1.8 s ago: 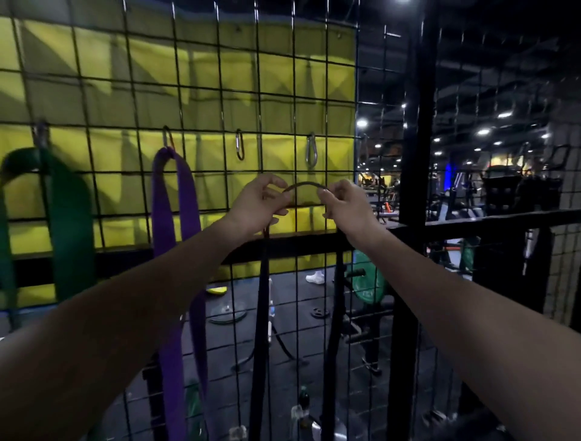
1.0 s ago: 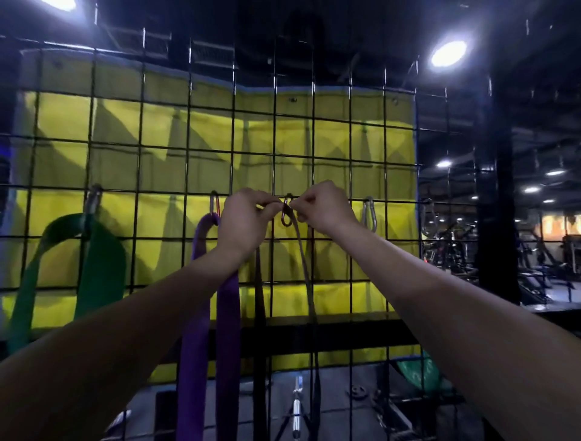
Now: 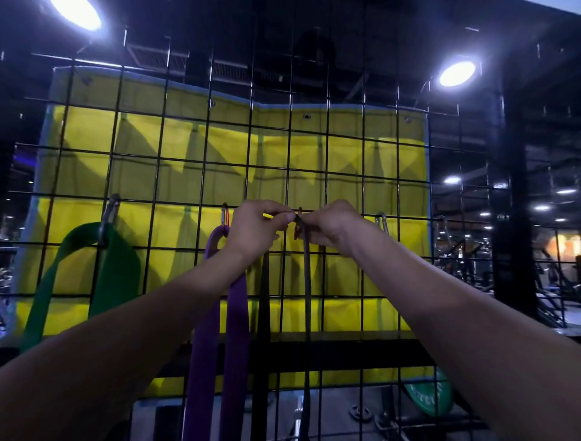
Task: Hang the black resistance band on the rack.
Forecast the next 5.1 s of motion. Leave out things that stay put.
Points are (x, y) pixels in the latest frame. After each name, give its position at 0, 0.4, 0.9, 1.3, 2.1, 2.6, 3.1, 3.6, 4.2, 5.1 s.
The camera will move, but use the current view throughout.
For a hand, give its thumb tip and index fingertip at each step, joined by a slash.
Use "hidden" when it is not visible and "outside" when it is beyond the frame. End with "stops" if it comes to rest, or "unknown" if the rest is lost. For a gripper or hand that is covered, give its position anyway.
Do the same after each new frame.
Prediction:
black resistance band: (308, 318) (314, 315) (305, 317) (311, 319) (321, 318) (320, 317) (331, 321) (331, 327) (332, 331) (357, 440)
left hand: (291, 211)/(293, 206) (294, 208)/(297, 204) (289, 217)/(292, 213) (291, 217)/(292, 212) (289, 216)/(290, 213) (289, 219)/(290, 222) (294, 228)/(295, 229) (295, 231)/(293, 224) (301, 230)/(303, 207) (293, 334)/(293, 277)
right hand: (294, 218)/(303, 217) (298, 212)/(298, 221) (287, 222)/(292, 226) (290, 222)/(291, 223) (294, 221)/(291, 223) (294, 216)/(292, 220) (290, 216)/(289, 220) (294, 221)/(289, 222) (314, 242)/(303, 224) (328, 327)/(325, 294)

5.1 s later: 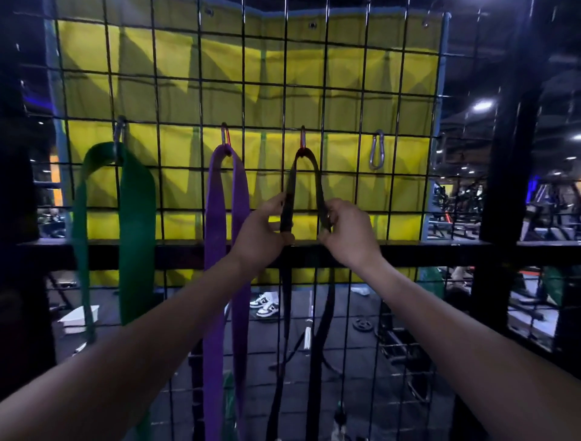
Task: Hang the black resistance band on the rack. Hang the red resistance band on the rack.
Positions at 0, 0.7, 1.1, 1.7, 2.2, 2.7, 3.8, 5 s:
black resistance band: (329, 296) (317, 243) stops
left hand: (290, 237)/(290, 191) (306, 281)/(312, 245) outside outside outside outside outside (512, 368)/(518, 369)
right hand: (320, 233)/(319, 207) (340, 285)/(341, 256) outside outside outside outside outside (516, 353)/(524, 356)

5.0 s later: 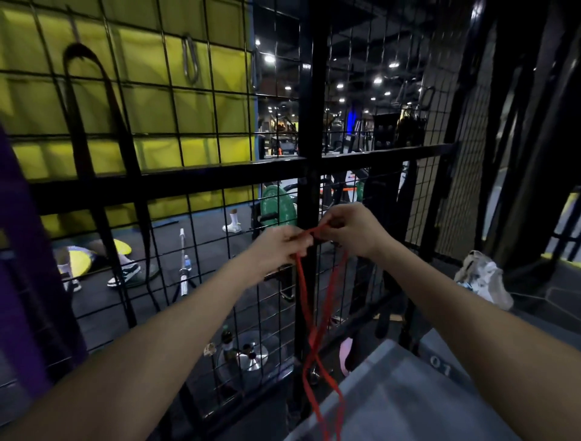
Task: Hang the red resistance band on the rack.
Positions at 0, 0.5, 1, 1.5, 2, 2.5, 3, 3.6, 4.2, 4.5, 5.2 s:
red resistance band: (314, 335) (250, 277) (191, 199) (188, 162) (180, 161) (176, 151) (176, 149) (178, 151) (180, 171) (188, 197) (206, 225)
left hand: (311, 244)/(314, 244) (258, 158)/(257, 153) (191, 64)/(191, 61) (184, 50)/(184, 45) (182, 48)/(183, 43) (173, 44)/(177, 41) (172, 44)/(175, 40) (172, 47)/(174, 52) (181, 84)/(177, 73) (187, 112)/(178, 79) (203, 158)/(200, 152)
right hand: (314, 233)/(317, 234) (282, 154)/(286, 158) (218, 73)/(217, 93) (186, 54)/(193, 60) (183, 48)/(188, 57) (171, 42)/(183, 56) (170, 43)/(181, 56) (173, 44)/(186, 56) (178, 46)/(181, 60) (199, 111)/(200, 112) (225, 142)/(225, 134)

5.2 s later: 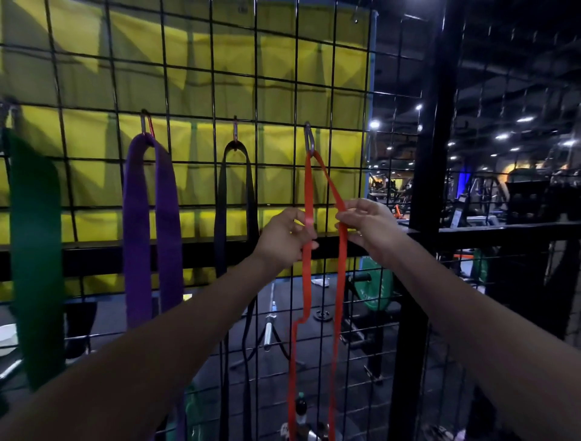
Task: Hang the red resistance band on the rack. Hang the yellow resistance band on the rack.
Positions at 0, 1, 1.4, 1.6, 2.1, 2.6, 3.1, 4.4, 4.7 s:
red resistance band: (307, 296) (298, 235) stops
yellow resistance band: hidden hidden hidden hidden hidden hidden hidden (383, 412) (353, 374)
left hand: (314, 230)/(312, 226) (338, 313)/(333, 287) outside outside outside unknown
right hand: (336, 216)/(336, 209) (371, 296)/(369, 277) outside outside unknown

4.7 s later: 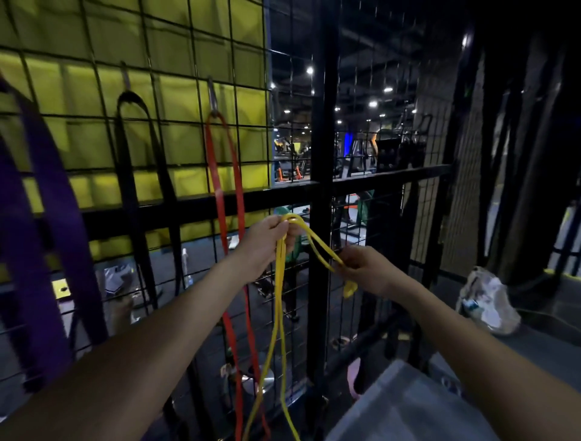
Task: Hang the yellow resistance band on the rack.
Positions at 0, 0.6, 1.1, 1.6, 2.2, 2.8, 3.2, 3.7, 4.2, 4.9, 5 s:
yellow resistance band: (280, 296) (309, 308) (286, 295) (272, 241) (271, 196) (270, 191) (271, 192) (272, 189) (273, 190) (279, 205) (279, 208)
left hand: (286, 223)/(299, 228) (303, 224)/(297, 229) (301, 178)/(308, 192) (284, 133)/(283, 136) (277, 104)/(276, 104) (275, 101)/(273, 101) (274, 99)/(270, 99) (276, 96)/(274, 99) (279, 98)/(282, 99) (279, 125)/(276, 116) (280, 129)/(276, 114)
right hand: (334, 265)/(340, 272) (337, 204)/(336, 220) (338, 202)/(341, 210) (311, 136)/(310, 148) (280, 102)/(278, 112) (269, 98)/(275, 105) (269, 99)/(277, 104) (272, 96)/(276, 105) (277, 98)/(280, 106) (282, 113)/(280, 118) (283, 127)/(283, 122)

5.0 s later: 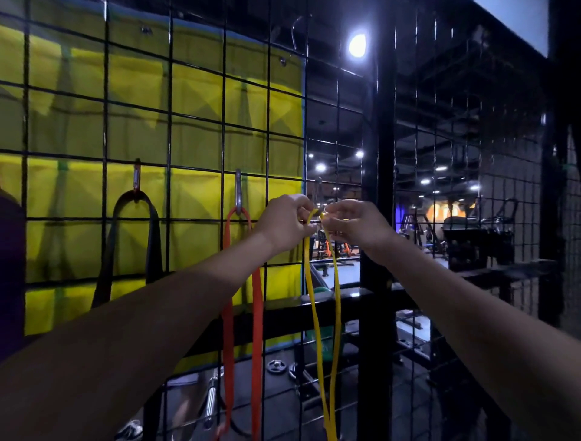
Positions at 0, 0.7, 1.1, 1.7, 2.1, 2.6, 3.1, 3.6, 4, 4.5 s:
yellow resistance band: (316, 323) (327, 345) (324, 326) (326, 332) (336, 418) (336, 418) (336, 418) (336, 418) outside outside
left hand: (318, 226)/(315, 207) (319, 245)/(315, 213) (303, 219)/(307, 185) (306, 228)/(310, 197) (311, 322)/(318, 284) outside outside outside outside outside
right hand: (323, 222)/(324, 215) (339, 228)/(338, 216) (317, 190)/(316, 195) (322, 205)/(330, 202) (340, 307)/(351, 301) outside outside outside outside outside

